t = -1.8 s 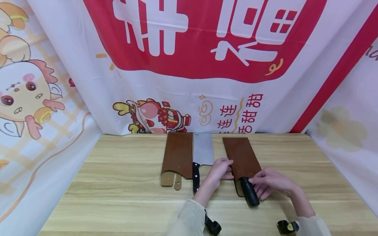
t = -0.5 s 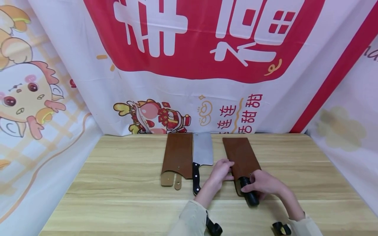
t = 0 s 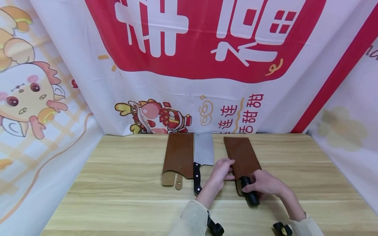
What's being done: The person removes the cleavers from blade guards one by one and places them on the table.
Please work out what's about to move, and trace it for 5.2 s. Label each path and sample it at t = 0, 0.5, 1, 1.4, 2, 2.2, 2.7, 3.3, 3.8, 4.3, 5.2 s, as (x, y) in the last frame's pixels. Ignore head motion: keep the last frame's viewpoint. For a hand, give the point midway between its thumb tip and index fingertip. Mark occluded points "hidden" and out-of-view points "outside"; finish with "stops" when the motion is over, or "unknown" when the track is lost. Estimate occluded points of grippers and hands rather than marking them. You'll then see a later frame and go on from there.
brown leather blade guard: (243, 159) (238, 152) (232, 145) (229, 140) (225, 139) (225, 139) (222, 141) (219, 137) (221, 140) stops
black-bladed cleaver: (247, 183) (245, 175) (245, 170) (247, 164) (251, 158) (252, 158) (253, 154) (255, 149) (259, 151) stops
left hand: (230, 160) (226, 153) (221, 148) (218, 144) (212, 140) (211, 140) (209, 141) (211, 141) (215, 144) stops
right hand: (243, 188) (242, 181) (240, 174) (242, 165) (246, 157) (247, 157) (251, 151) (264, 146) (265, 149) stops

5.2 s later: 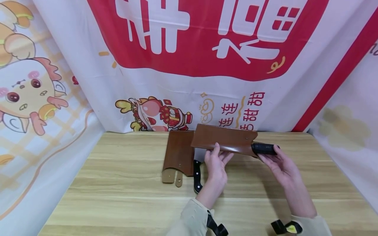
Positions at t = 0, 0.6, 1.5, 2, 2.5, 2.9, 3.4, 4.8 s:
brown leather blade guard: (224, 140) (224, 139) (227, 138) (228, 138) (226, 138) (217, 135) (214, 138) (205, 134)
black-bladed cleaver: (259, 148) (259, 148) (261, 146) (261, 147) (260, 146) (254, 142) (250, 144) (247, 143)
left hand: (214, 143) (213, 142) (202, 139) (198, 139) (195, 139) (192, 137) (199, 138) (186, 134)
right hand: (268, 147) (269, 146) (274, 145) (273, 145) (275, 145) (277, 145) (273, 145) (269, 147)

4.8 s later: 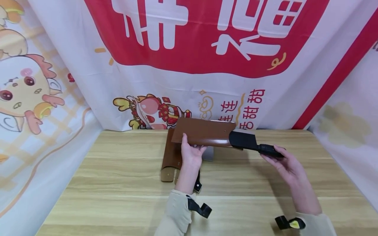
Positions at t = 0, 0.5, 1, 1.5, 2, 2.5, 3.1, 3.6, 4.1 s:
brown leather blade guard: (204, 132) (200, 134) (202, 133) (201, 132) (194, 131) (198, 132) (204, 135) (212, 140) (221, 143)
black-bladed cleaver: (247, 141) (242, 144) (245, 141) (249, 139) (262, 137) (273, 133) (277, 133) (277, 135) (271, 135)
left hand: (185, 133) (189, 132) (193, 133) (190, 133) (182, 132) (184, 131) (189, 132) (196, 133) (206, 136)
right hand: (269, 146) (266, 149) (268, 146) (277, 145) (294, 144) (308, 142) (312, 144) (306, 146) (293, 145)

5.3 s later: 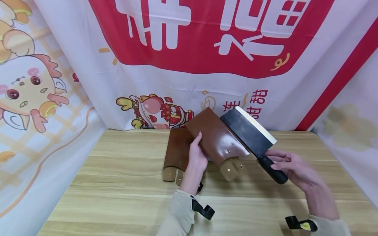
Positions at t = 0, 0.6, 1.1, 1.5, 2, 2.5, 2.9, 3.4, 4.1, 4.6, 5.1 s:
brown leather blade guard: (216, 138) (218, 136) (222, 136) (227, 140) (229, 143) (233, 148) (235, 150) (236, 151) stops
black-bladed cleaver: (253, 138) (256, 142) (261, 139) (269, 138) (271, 141) (271, 141) (272, 142) (272, 142) (274, 144) (274, 146) (272, 148)
left hand: (199, 132) (203, 130) (208, 133) (215, 136) (216, 137) (217, 140) (219, 142) (220, 143) (221, 146) (222, 148) (223, 150)
right hand: (265, 159) (259, 169) (264, 162) (271, 159) stops

